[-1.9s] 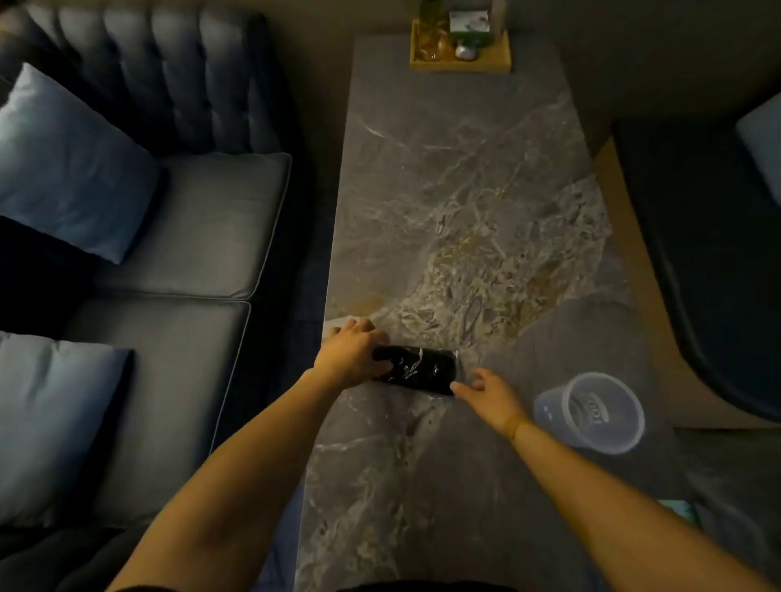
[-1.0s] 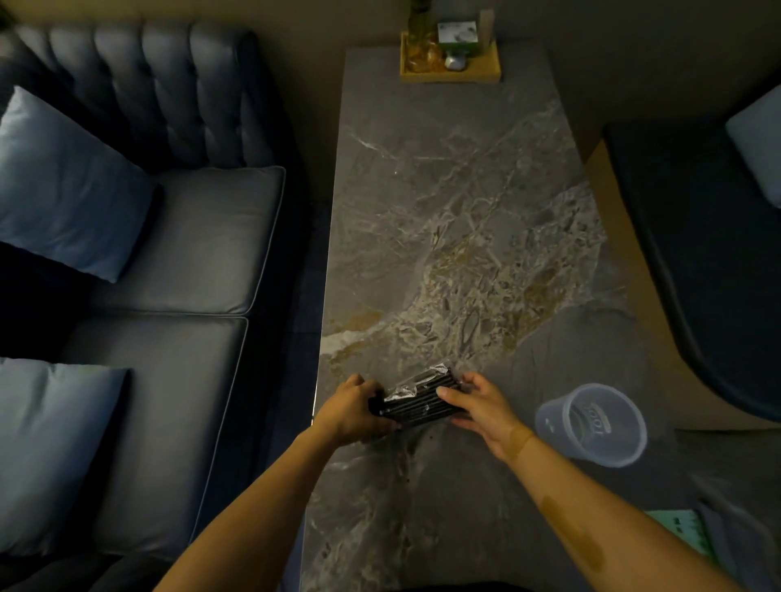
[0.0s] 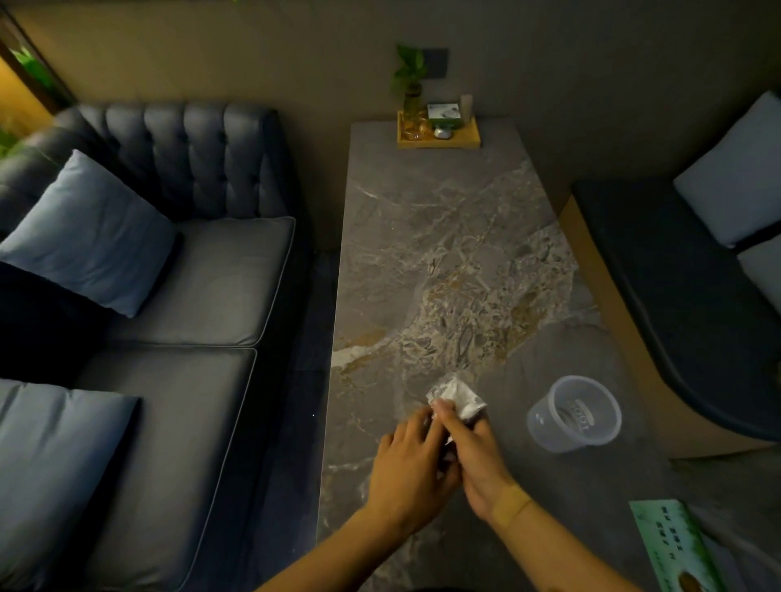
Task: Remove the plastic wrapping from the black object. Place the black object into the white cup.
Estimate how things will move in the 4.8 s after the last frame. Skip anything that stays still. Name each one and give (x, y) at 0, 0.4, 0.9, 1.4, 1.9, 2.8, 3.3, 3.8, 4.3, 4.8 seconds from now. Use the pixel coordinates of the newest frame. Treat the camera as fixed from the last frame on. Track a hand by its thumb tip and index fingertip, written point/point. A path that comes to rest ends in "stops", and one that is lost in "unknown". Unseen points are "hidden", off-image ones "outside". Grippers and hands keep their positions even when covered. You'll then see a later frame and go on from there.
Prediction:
bundle of black straws: (449, 446) (460, 488) (450, 506) (448, 505) (440, 495) (417, 471) (404, 465) (400, 474) (393, 477) (382, 485)
clear plastic wrapping: (454, 409) (461, 476) (450, 491) (439, 470) (435, 462) (416, 447) (419, 440) (440, 447) (450, 460) (436, 470)
left hand: (460, 457)/(450, 400) (424, 445)/(428, 400) (418, 418)/(431, 406) (393, 372)/(404, 388) (416, 424)/(425, 415) (402, 412)/(402, 401) (419, 421)/(407, 402) (413, 427)/(411, 405) (422, 436)/(417, 416) (422, 460)/(420, 436)
right hand: (436, 403)/(434, 399) (454, 405)/(444, 400) (431, 472)/(418, 418) (423, 485)/(412, 423) (420, 475)/(422, 408) (407, 436)/(417, 394) (425, 426)/(419, 388) (448, 408)/(430, 407) (451, 390)/(443, 365) (437, 385)/(442, 393)

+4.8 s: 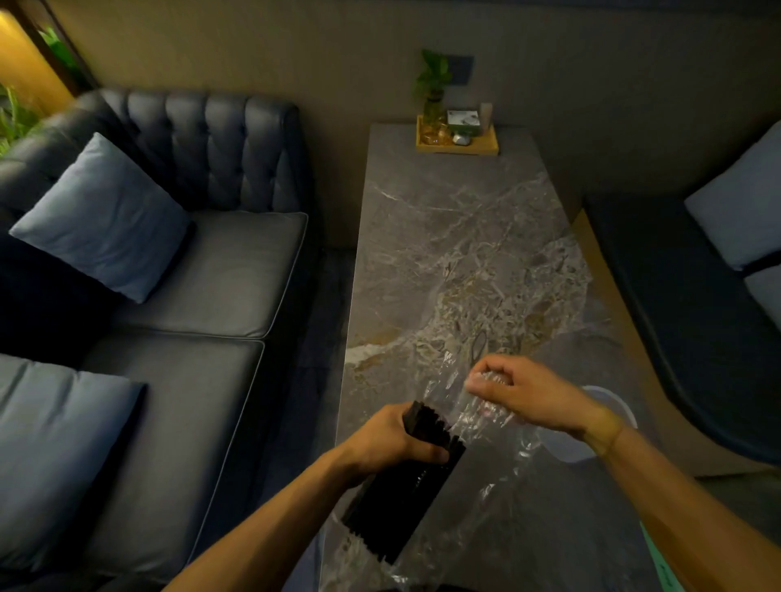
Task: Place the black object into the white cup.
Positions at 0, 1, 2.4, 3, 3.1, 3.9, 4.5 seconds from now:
bundle of black straws: (404, 482) (442, 421) (474, 422) (480, 446) (471, 438) (489, 406) (527, 409)
clear plastic wrapping: (460, 470) (463, 460) (496, 420) (481, 432) (471, 426) (492, 394) (542, 395)
left hand: (445, 460)/(442, 436) (452, 423)/(452, 423) (471, 417)/(470, 421) (392, 445)/(393, 416) (397, 460)/(392, 415) (402, 418)/(408, 414) (438, 374)/(442, 370)
right hand: (465, 386)/(468, 394) (445, 440)/(445, 433) (477, 371)/(498, 411) (481, 381)/(483, 389) (485, 377)/(486, 384) (595, 347)/(586, 353) (670, 381)/(670, 390)

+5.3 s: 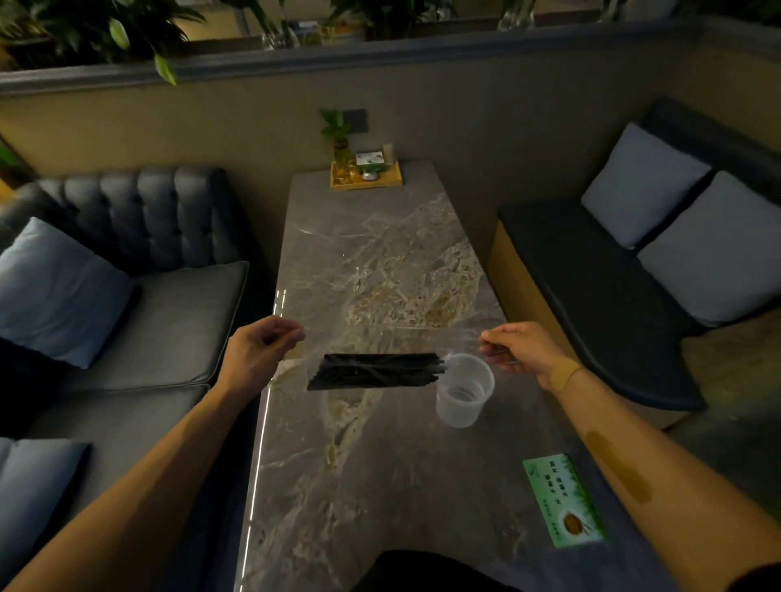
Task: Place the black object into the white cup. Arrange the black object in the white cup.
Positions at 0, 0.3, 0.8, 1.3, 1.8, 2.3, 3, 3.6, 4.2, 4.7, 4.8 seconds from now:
bundle of black straws: (376, 371) (375, 366) (368, 363) (377, 354) (392, 352) (410, 347) (429, 349) (450, 365) (462, 375) stops
clear plastic wrapping: (384, 354) (386, 351) (388, 346) (394, 334) (400, 323) (422, 314) (452, 309) (465, 308) (454, 291) (409, 251) (397, 249)
left hand: (302, 334)/(303, 332) (309, 324)/(311, 323) (315, 312)/(316, 310) (335, 284)/(337, 283) (357, 262)/(359, 262) (399, 242)/(401, 241) (446, 234)/(447, 234) (470, 227)/(473, 228) (468, 208)/(471, 208) (379, 174)/(384, 172) (358, 175)/(363, 174)
right hand: (481, 335)/(480, 344) (486, 343)/(483, 352) (486, 351)/(481, 357) (486, 358)/(480, 364) (489, 358)/(484, 364) (498, 364)/(493, 369) (512, 370)/(507, 375) (512, 372)/(507, 378) (510, 360)/(505, 364) (499, 314)/(494, 320) (493, 306)/(489, 313)

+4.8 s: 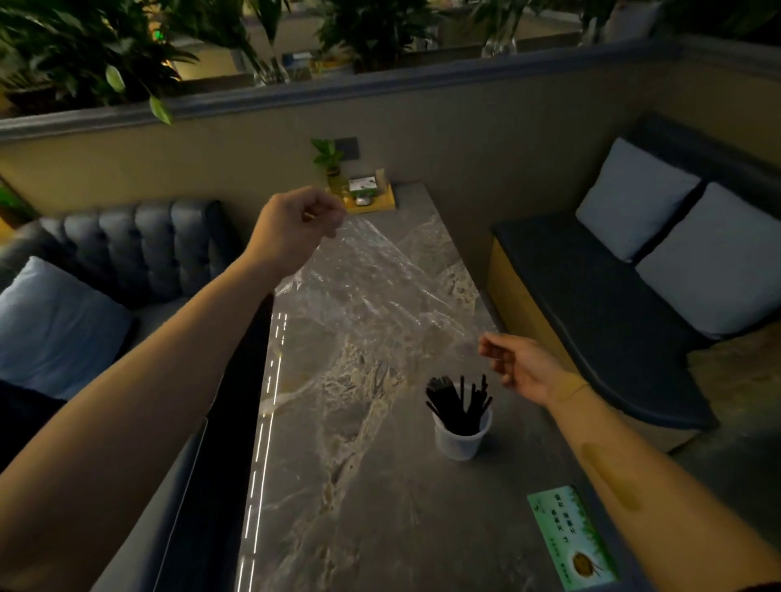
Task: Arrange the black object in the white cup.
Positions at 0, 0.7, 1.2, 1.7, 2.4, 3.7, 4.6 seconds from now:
clear plastic wrapping: (381, 287) (314, 384) (315, 482) (321, 495) stops
left hand: (338, 217)/(342, 215) (232, 400)/(234, 402) (231, 521)/(228, 519) (233, 491)/(233, 486) (419, 452)/(406, 415) (491, 414)/(449, 367) (493, 422)/(453, 370)
right hand: (484, 337)/(480, 345) (384, 348)/(384, 344) (372, 418)/(372, 417) (372, 437)/(379, 423) (509, 457)/(514, 442) (450, 411)/(455, 378) (457, 404)/(459, 389)

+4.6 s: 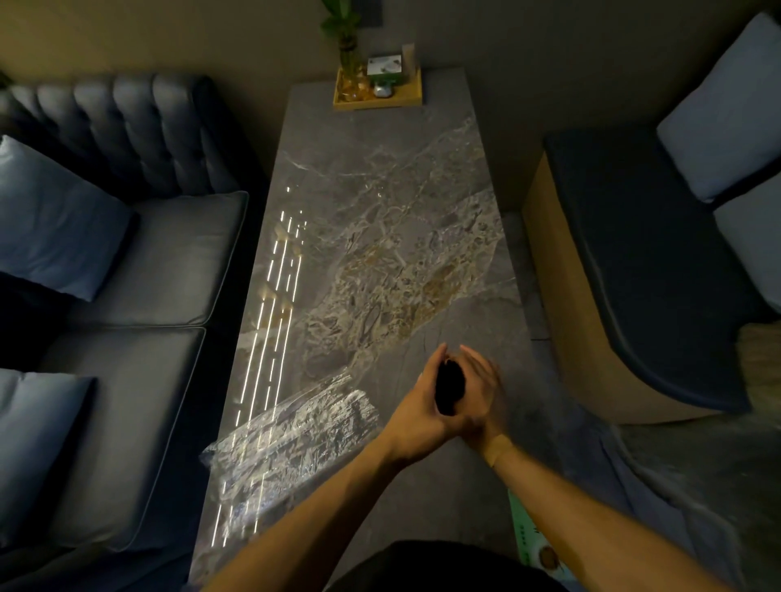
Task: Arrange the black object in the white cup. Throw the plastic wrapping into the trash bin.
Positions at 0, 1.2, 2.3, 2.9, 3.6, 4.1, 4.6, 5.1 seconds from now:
bundle of black straws: (449, 387) (434, 380) (431, 382) (440, 382) (439, 393) (442, 395) (428, 383) (422, 380)
translucent white plastic cup: hidden hidden hidden hidden hidden (451, 401) (436, 389) (440, 391)
left hand: (478, 423)/(444, 346) (416, 395)/(414, 383) (418, 389)/(417, 381) (454, 380)/(443, 336) (433, 390)/(405, 338) (443, 442)/(431, 400) (429, 422)/(407, 383) (365, 461)/(366, 446)
right hand: (442, 386)/(450, 364) (417, 398)/(434, 367) (417, 397)/(430, 366) (424, 398)/(431, 364) (427, 426)/(447, 352) (461, 440)/(480, 376) (450, 424)/(465, 374) (460, 477)/(464, 461)

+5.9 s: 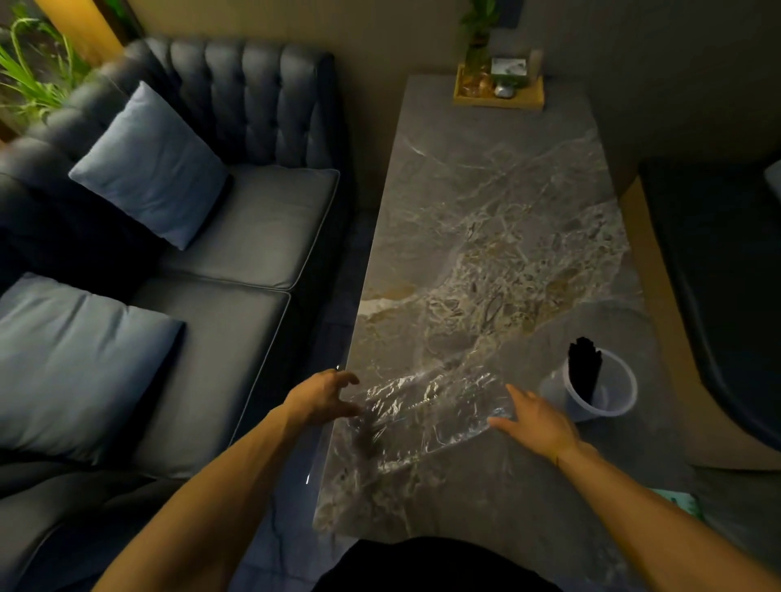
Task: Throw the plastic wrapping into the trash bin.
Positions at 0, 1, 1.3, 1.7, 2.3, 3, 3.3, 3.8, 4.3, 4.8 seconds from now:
clear plastic wrapping: (425, 413) (447, 440) (470, 450) (527, 540) outside outside outside hidden hidden hidden
left hand: (363, 411)/(357, 381) (377, 425)/(378, 424) (405, 439)/(404, 438) (462, 509)/(476, 497) outside outside outside outside unknown
right hand: (490, 417)/(509, 382) (511, 442)/(522, 424) (514, 479)/(513, 470) (551, 568)/(552, 568) outside outside unknown

